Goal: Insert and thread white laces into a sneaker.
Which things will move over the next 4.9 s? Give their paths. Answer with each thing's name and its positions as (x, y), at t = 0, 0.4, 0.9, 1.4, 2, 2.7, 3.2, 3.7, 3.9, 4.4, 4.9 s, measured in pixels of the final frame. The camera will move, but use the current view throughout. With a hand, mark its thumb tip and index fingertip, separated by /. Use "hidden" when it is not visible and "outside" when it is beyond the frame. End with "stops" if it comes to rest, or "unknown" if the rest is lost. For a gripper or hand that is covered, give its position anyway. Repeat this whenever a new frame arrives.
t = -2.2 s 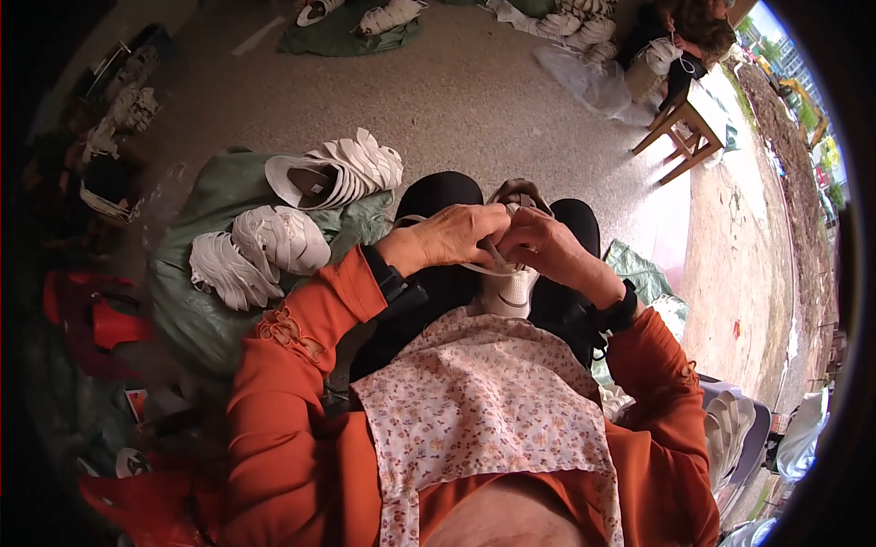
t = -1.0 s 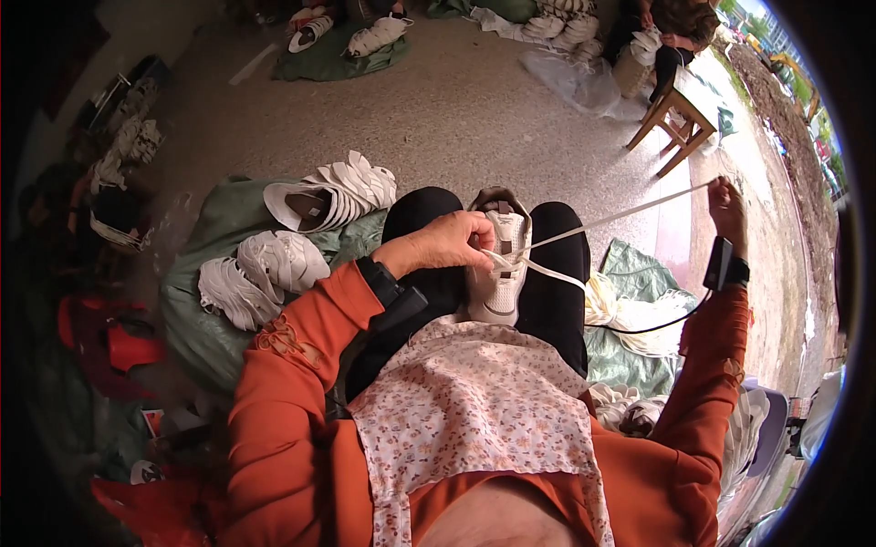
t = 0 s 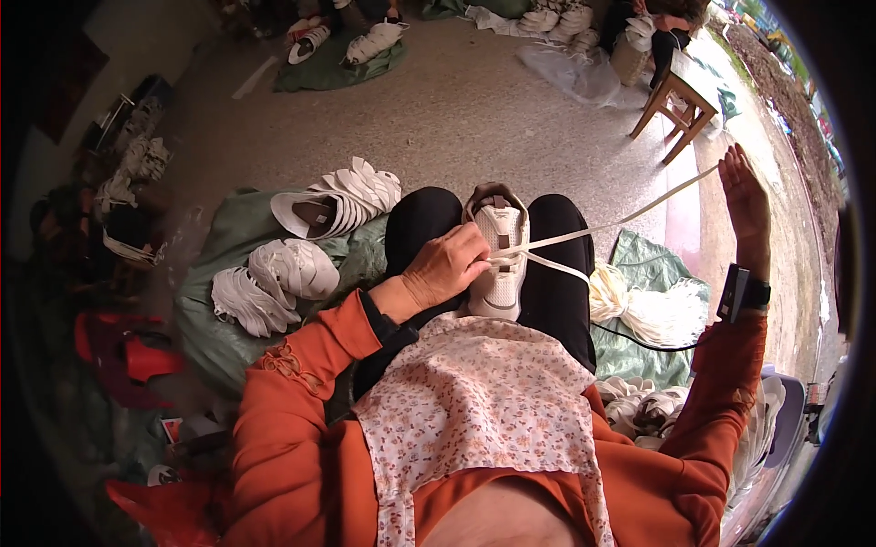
white flat shoelace: (527, 248) (527, 248) (526, 246) (526, 246) (527, 246) (525, 247) (525, 247) (527, 248) (526, 249) (549, 244) (533, 252)
left hand: (486, 264)/(481, 254) (492, 265)/(487, 256) (489, 280)/(492, 269) (486, 268)/(483, 260) (478, 281)/(472, 270) (489, 259)/(486, 245) (485, 279)/(482, 269) (491, 273)/(488, 263) (504, 255)/(500, 211) (512, 293)/(534, 234) (530, 301)/(530, 297)
right hand: (744, 164)/(733, 146) (748, 158)/(736, 137) (726, 161)/(710, 142) (736, 169)/(726, 153) (730, 176)/(721, 163) (716, 180)/(709, 171) (717, 183)/(713, 172) (722, 185)/(717, 176) (723, 186)/(717, 176) (748, 180)/(742, 164) (733, 239)/(731, 219)

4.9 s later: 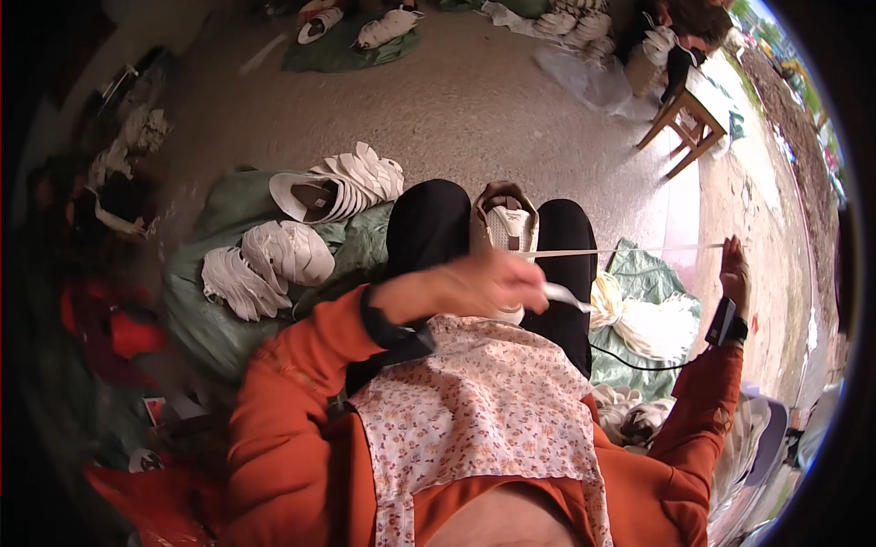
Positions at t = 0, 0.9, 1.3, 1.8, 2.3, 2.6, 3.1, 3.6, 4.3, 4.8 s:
white sneaker with brown collar: (505, 242) (506, 261) (503, 263) (503, 263) (509, 262) (504, 261) (509, 262) (499, 254) (499, 263) (497, 266)
white flat shoelace: (537, 254) (524, 254) (524, 259) (529, 250) (539, 254) (547, 263) (576, 332) (515, 256) (521, 263) (525, 260)
left hand: (539, 305)/(537, 301) (517, 238)/(520, 233) (522, 247)/(524, 244) (520, 246)/(522, 241) (518, 258)/(511, 250) (510, 259)/(501, 249) (525, 255)/(513, 255) (308, 196)/(304, 212) (520, 249)/(523, 241) (520, 251)/(528, 247)
right hand: (732, 257)/(732, 238) (541, 259)/(540, 257) (538, 253)/(538, 258) (543, 254)/(533, 222) (559, 247)/(554, 256) (593, 260)/(577, 277) (743, 311)/(727, 308) (706, 264)/(706, 252) (542, 256)/(541, 255) (540, 253)/(539, 224)

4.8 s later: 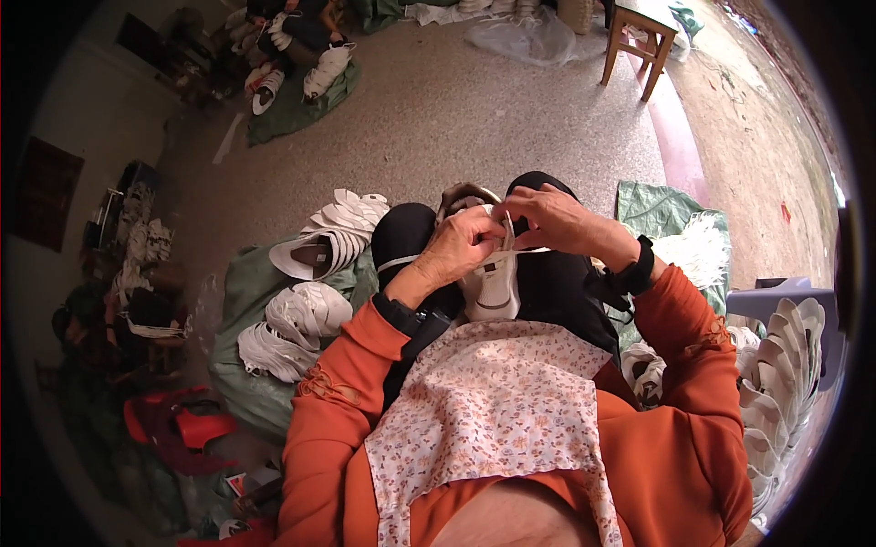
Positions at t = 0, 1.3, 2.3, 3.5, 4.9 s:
white sneaker with brown collar: (487, 263) (485, 252) (507, 241) stops
white flat shoelace: (505, 250) (460, 248) (446, 262) (475, 265) (498, 226)
left hand: (496, 243)/(503, 237) (408, 275)/(424, 275) (220, 312)/(225, 296) (463, 256)/(454, 245) (471, 251)/(470, 241)
right hand: (517, 237)/(505, 210) (504, 232)/(496, 222) (648, 218)/(646, 219) (491, 265)/(485, 253) (529, 122)/(527, 136)

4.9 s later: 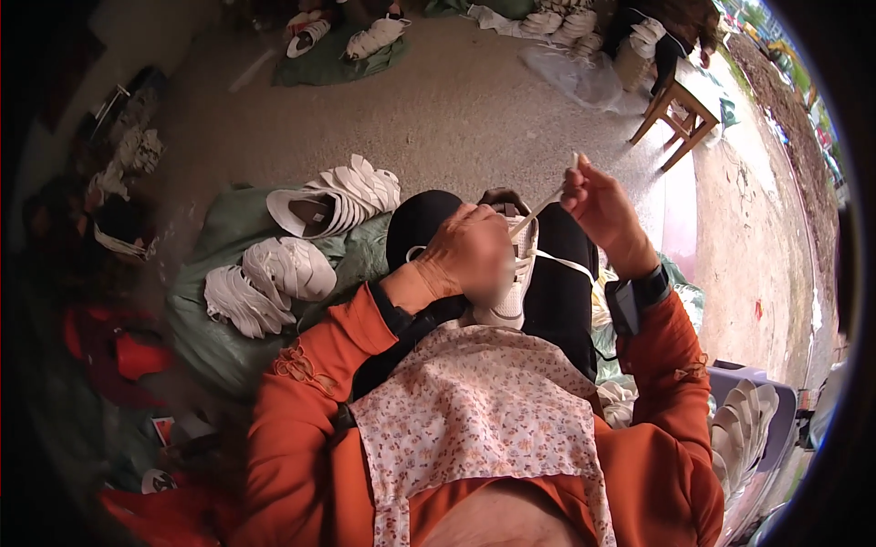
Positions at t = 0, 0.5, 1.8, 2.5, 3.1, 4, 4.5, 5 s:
white flat shoelace: (526, 241) (530, 244) (493, 259) (533, 252) (531, 254) (513, 260) stops
left hand: (497, 256)/(501, 246) (498, 269)/(495, 256) (110, 231)/(117, 217) (494, 245)/(494, 243) (486, 242)/(482, 243) (500, 251)/(498, 247) (500, 252)/(499, 246) (497, 254)/(499, 233)
right hand: (586, 158)/(581, 170) (715, 185)/(719, 198) (542, 275)/(545, 266) (744, 296)/(742, 280) (653, 269)/(645, 253) (528, 257)/(525, 252) (523, 260)/(521, 251) (539, 241)/(536, 247)

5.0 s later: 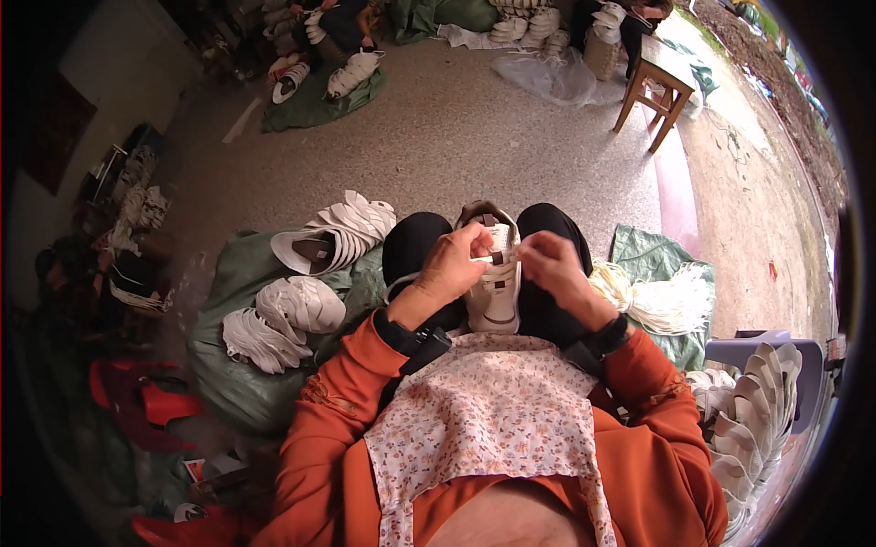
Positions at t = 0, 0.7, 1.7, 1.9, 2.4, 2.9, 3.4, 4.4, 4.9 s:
white flat shoelace: (501, 261) (519, 255) (505, 265) (504, 265) (504, 266) (501, 266) (479, 255) (495, 262) (496, 267)
left hand: (486, 263)/(485, 243) (488, 261)/(484, 218) (493, 266)/(497, 224) (492, 268)/(498, 226) (484, 270)/(482, 224) (485, 268)/(478, 261) (253, 232)/(249, 235) (482, 264)/(484, 253) (487, 258)/(481, 255)
right hand: (525, 245)/(523, 250) (617, 232)/(605, 216) (512, 265)/(510, 261) (514, 266)/(511, 263) (514, 264)/(515, 263) (509, 260)/(512, 260) (563, 235)/(564, 234) (517, 269)/(514, 262) (517, 258)/(515, 259)

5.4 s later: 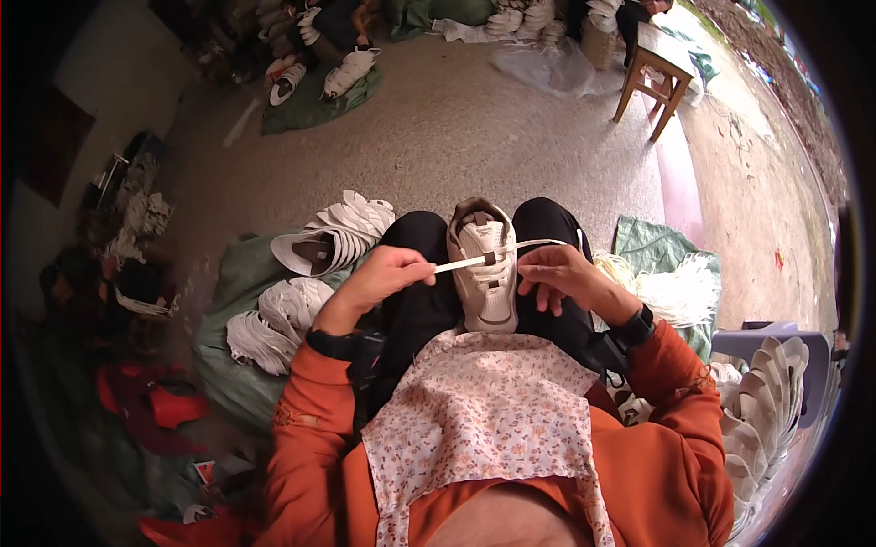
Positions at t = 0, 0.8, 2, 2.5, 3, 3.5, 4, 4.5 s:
white flat shoelace: (482, 260) (487, 256) (509, 252) (506, 253) (506, 257) (510, 256) (467, 239) (452, 261)
left hand: (431, 269)/(429, 281) (293, 303)/(300, 308) (490, 245)/(492, 236) (500, 247)/(499, 242) (501, 253)/(501, 246) (501, 252)/(498, 248) (300, 157)/(299, 159) (380, 260)/(390, 269)
right hand: (526, 269)/(523, 272) (637, 233)/(629, 229) (653, 233)/(647, 227) (524, 249)/(521, 248) (516, 251)/(515, 246) (515, 250)/(515, 233) (511, 248)/(502, 232) (524, 232)/(511, 219)

